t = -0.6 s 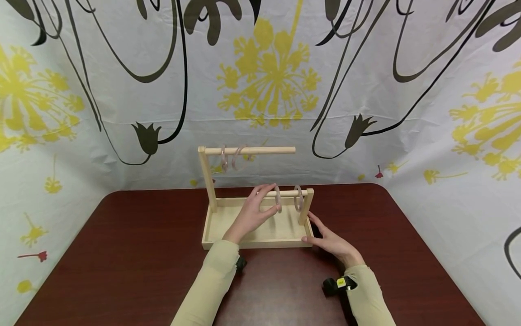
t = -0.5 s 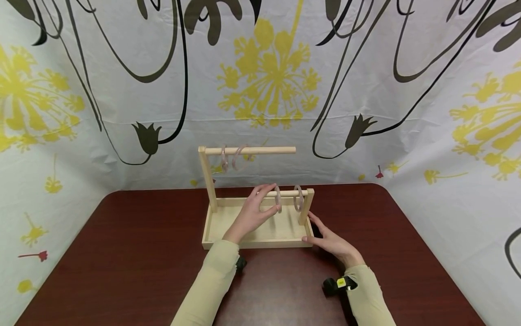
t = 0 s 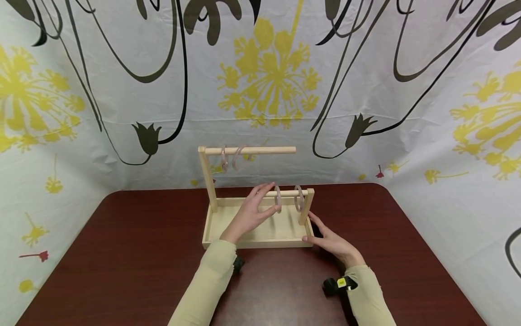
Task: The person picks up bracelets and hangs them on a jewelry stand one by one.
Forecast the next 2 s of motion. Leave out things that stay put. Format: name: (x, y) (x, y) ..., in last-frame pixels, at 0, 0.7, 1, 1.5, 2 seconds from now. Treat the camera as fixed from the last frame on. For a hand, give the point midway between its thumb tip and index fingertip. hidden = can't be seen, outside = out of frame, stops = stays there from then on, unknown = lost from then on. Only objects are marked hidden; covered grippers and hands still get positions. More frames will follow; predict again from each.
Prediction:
left hand: (281, 195) (258, 201) (251, 207) (235, 209) unknown

